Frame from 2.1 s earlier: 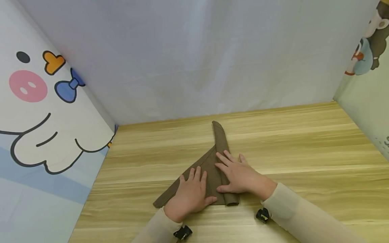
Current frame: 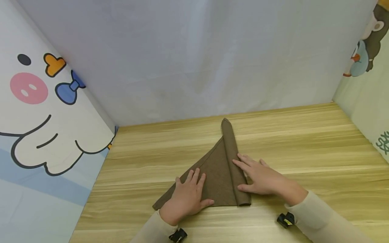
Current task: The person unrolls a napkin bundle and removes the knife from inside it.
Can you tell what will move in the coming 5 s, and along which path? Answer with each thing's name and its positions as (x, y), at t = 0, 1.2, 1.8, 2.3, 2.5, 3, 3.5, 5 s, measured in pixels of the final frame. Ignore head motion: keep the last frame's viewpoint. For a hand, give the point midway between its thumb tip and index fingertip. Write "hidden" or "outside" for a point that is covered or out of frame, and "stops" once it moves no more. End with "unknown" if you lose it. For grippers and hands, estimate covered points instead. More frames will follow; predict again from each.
right hand: (230, 170) (221, 168) (223, 169) (226, 168) unknown

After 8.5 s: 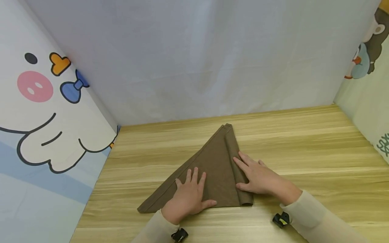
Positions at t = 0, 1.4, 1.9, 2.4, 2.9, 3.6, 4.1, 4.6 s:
right hand: (230, 168) (225, 169) (223, 172) unknown

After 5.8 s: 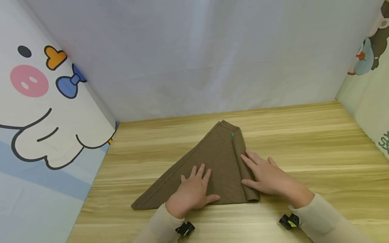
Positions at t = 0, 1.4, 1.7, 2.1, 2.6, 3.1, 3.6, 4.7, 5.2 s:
teal knife: (233, 134) (234, 136) (234, 137) (235, 138) (238, 139) (238, 140) stops

